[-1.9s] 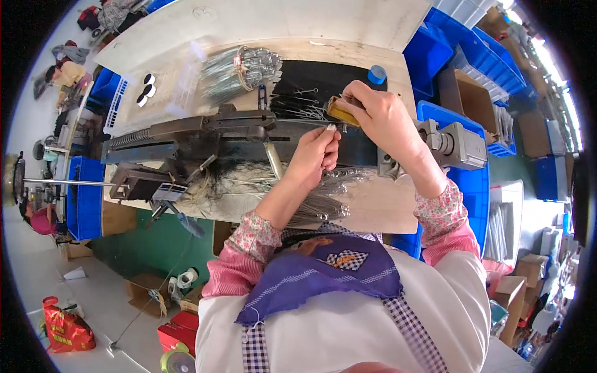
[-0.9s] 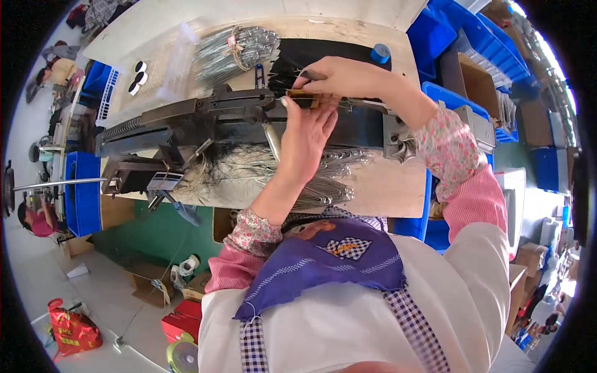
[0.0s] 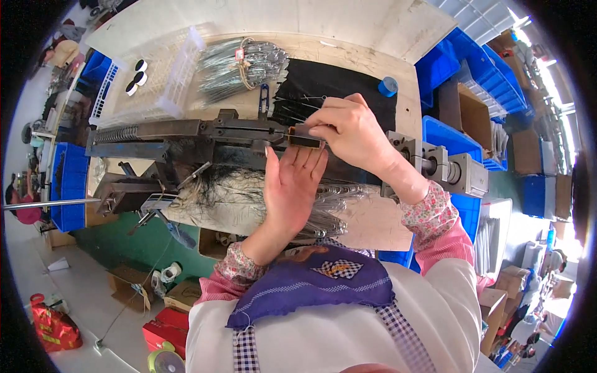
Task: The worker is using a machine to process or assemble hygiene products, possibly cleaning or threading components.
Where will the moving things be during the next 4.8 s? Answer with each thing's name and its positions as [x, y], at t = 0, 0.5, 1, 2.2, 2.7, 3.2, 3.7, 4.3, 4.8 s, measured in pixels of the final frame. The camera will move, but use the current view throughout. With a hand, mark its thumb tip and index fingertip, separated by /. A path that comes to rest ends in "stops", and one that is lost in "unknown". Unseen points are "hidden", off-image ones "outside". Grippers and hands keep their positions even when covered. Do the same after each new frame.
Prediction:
yellow slotted holder: [303, 137] [299, 133] [305, 137] [302, 137] [303, 138] [327, 160] stops
small gray metal plate: [304, 132] [303, 140] [304, 131] [311, 126] [322, 173] [328, 203] hidden hidden [336, 160]
white clamp lever handle: [295, 181] [295, 181] [295, 181] [295, 181] [295, 181] [295, 181] [295, 181] [295, 181] [223, 164]
blue-handled lever: [182, 236] [182, 236] [182, 236] [182, 236] [182, 236] [182, 236] [147, 245] [172, 248] [172, 248]
looped wire brush stem: [341, 138] [341, 138] [341, 138] [341, 138] [341, 138] [341, 138] [341, 138] [341, 138] [317, 141]
looped wire brush stem: hidden hidden hidden hidden hidden hidden [365, 192] [275, 183] [313, 164]
left hand: [264, 147]/[308, 134] [263, 142]/[310, 135] [261, 139]/[307, 132] [250, 142]/[300, 143] [273, 133]/[303, 136] [255, 248]/[245, 214] [158, 248]/[134, 246] [282, 203]/[288, 205] [191, 182]/[194, 179]
right hand: [317, 129]/[316, 127] [320, 136]/[316, 134] [319, 130]/[314, 128] [322, 132]/[330, 125] [327, 152]/[327, 141] [332, 206]/[331, 198] [401, 185]/[403, 180] [389, 147]/[383, 140] [352, 157]/[345, 151]

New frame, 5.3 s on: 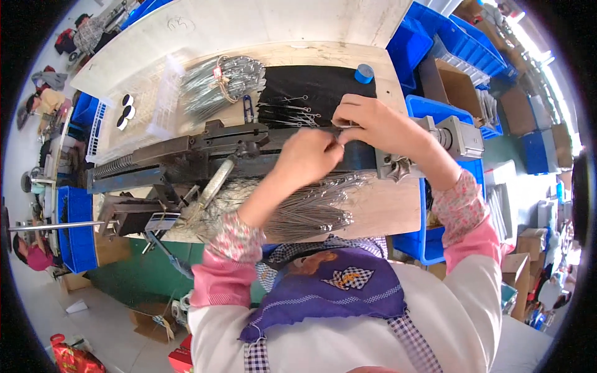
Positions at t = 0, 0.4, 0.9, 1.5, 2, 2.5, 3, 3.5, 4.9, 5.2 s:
yellow slotted holder: [317, 153] [317, 153] [317, 153] [317, 153] [324, 149] [329, 136] [337, 116] [303, 130] [291, 137] [287, 134]
small gray metal plate: [347, 126] [317, 128] [287, 131] [296, 130] hidden hidden hidden [310, 104] [286, 126] [285, 127]
white clamp lever handle: [217, 181] [216, 180] [215, 178] [273, 173] [277, 177] stops
looped wire brush stem: [334, 137] [292, 125] [276, 130] [295, 131] [311, 132] stops
left hand: [340, 149]/[333, 156] [272, 136]/[279, 126] [208, 159]/[232, 168] [296, 177]/[280, 167] [186, 194]/[204, 193] [337, 146]/[343, 163] [290, 135]/[304, 147] [290, 134]/[306, 149] [252, 144]/[296, 129] [248, 145]/[292, 128]
right hand: [343, 140]/[341, 123] [310, 131]/[309, 123] [290, 129]/[281, 126] [294, 135]/[287, 132] [322, 142]/[329, 134] [321, 156]/[320, 147] [349, 117]/[344, 107] [308, 122]/[300, 125] [298, 124]/[292, 120] [300, 123]/[291, 121]

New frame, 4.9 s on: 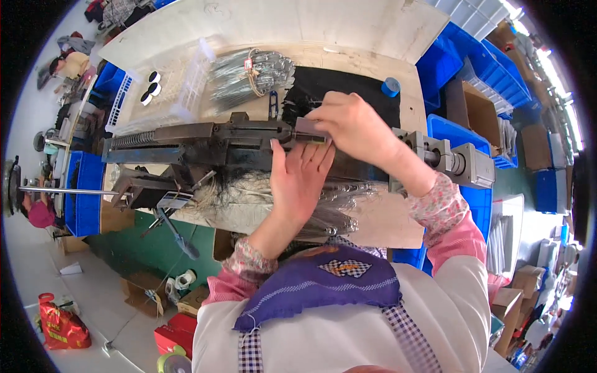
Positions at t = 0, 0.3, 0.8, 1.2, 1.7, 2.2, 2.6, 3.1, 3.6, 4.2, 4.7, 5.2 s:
yellow slotted holder: [311, 138] [308, 135] [310, 134] [310, 136] [309, 131] [300, 129] [317, 140] [340, 150] stops
small gray metal plate: [308, 127] [306, 128] [311, 126] [311, 128] [315, 113] [331, 144] [341, 165] [344, 202] [344, 180] [345, 143] [332, 143] [343, 130]
blue-handled lever: [187, 247] [187, 247] [187, 247] [187, 247] [187, 247] [187, 247] [187, 247] [168, 216] [182, 244] stops
looped wire brush stem: [330, 136] [330, 136] [330, 136] [330, 136] [330, 136] [330, 136] [330, 136] [330, 136] [330, 136] [330, 136] [313, 126] hidden
looped wire brush stem: hidden hidden hidden hidden hidden hidden hidden hidden [389, 182] [304, 172] [204, 214] [330, 123]
left hand: [272, 139]/[316, 131] [269, 139]/[312, 129] [268, 139]/[313, 131] [269, 139]/[313, 131] [263, 140]/[308, 132] [262, 138]/[305, 136] [296, 144]/[313, 141] [206, 223]/[172, 210] [224, 214]/[193, 192] [307, 187]/[317, 193] [218, 220]/[226, 218] [319, 140]/[316, 141]
right hand: [320, 127]/[314, 122] [321, 126]/[313, 122] [328, 126]/[317, 122] [332, 128]/[321, 124] [326, 107]/[317, 103] [325, 145]/[323, 133] [354, 186]/[348, 171] [348, 204]/[344, 198] [408, 178]/[412, 171] [360, 144]/[353, 137] [344, 147]/[342, 140] [344, 139]/[348, 126]

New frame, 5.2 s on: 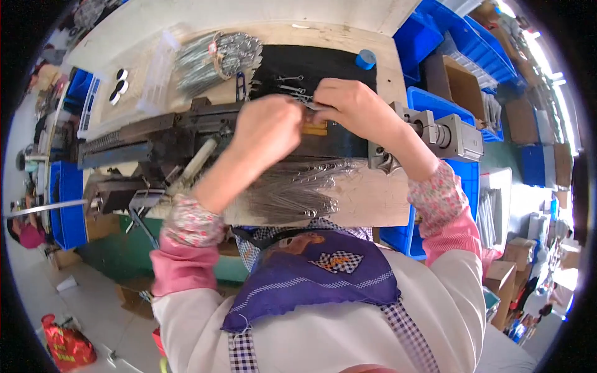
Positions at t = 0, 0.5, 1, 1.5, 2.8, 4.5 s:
yellow slotted holder: [315, 128] [315, 128] [315, 128] [315, 128] [336, 181] [279, 115]
small gray metal plate: [317, 108] [265, 114] [272, 118] [309, 183] [333, 171] [278, 108]
white clamp lever handle: [199, 159] [199, 159] [202, 159] [264, 163] stops
looped wire brush stem: [303, 103] [256, 113] [280, 115] [306, 117] stops
left hand: [292, 121]/[289, 122] [223, 154]/[239, 174] [199, 143]/[222, 155] [202, 186]/[215, 190] [284, 115]/[297, 127] [235, 117]/[294, 107]
right hand: [319, 118]/[322, 104] [267, 118]/[267, 110] [277, 118]/[278, 115] [313, 181]/[306, 176] [339, 164]/[342, 156] [299, 108]/[291, 106]

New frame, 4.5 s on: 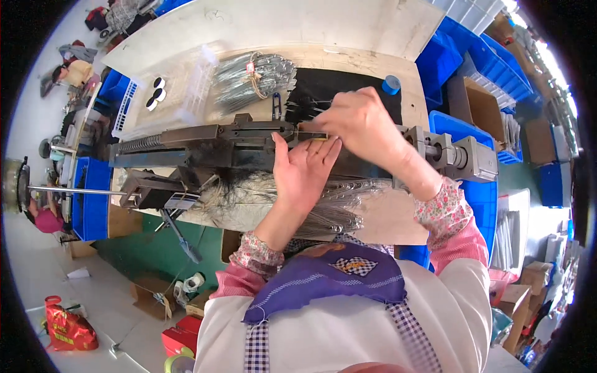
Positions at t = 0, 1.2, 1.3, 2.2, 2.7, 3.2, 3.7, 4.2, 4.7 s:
yellow slotted holder: [312, 133] [307, 135] [304, 132] [347, 161] stops
small gray metal plate: [311, 127] [318, 123] [324, 135] [356, 205] [350, 192] [343, 176] [334, 158] [357, 129] [304, 124]
white clamp lever handle: [297, 176] [297, 176] [297, 176] [297, 176] [297, 176] [297, 176] [238, 166] [234, 169] [234, 169]
looped wire brush stem: [335, 137] [335, 137] [335, 137] [335, 137] [335, 137] [335, 137] [322, 141] hidden hidden
looped wire brush stem: hidden hidden hidden hidden [370, 182] [283, 182] [313, 161] [344, 139] [299, 129]
left hand: [271, 133]/[324, 127] [264, 137]/[301, 150] [265, 134]/[297, 152] [241, 225]/[225, 206] [203, 228]/[181, 216] [283, 191]/[290, 188] [215, 183]/[223, 182] [341, 143]/[340, 143] [278, 173]/[291, 191]
right hand: [330, 128]/[323, 126] [331, 135]/[333, 126] [328, 141]/[330, 131] [356, 208]/[352, 200] [385, 181]/[388, 177] [368, 140]/[359, 133] [346, 152]/[344, 147] [350, 140]/[351, 127] [296, 129]/[299, 120]

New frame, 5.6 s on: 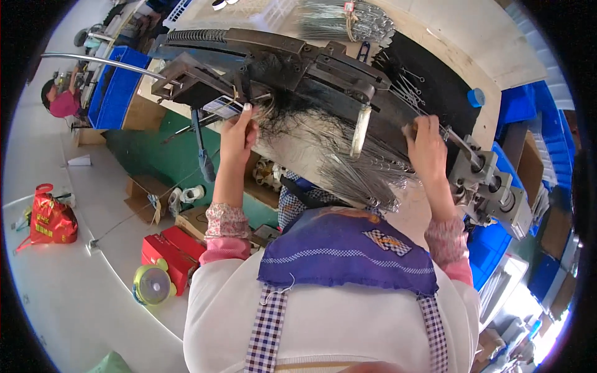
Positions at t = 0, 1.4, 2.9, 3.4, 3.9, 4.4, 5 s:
yellow slotted holder: hidden [401, 100] [395, 99] [399, 101] [399, 102] [390, 99] [399, 145]
small gray metal plate: [409, 131] [419, 93] [399, 94] [403, 94] [418, 90] [405, 141] [392, 180]
blue-handled lever: [206, 166] [206, 166] [206, 166] [206, 166] [206, 166] [206, 166] [193, 147]
left hand: [247, 106]/[259, 111] [399, 105]/[405, 119] [357, 78]/[406, 99] [358, 77]/[405, 97] [356, 80]/[397, 105] [382, 85]/[397, 101] [204, 161]/[176, 144]
right hand: [408, 132]/[417, 123] [413, 104]/[404, 96] [414, 105]/[405, 98] [417, 104]/[413, 97] [427, 118]/[429, 105] [409, 143]/[414, 130] [387, 180]/[391, 174]

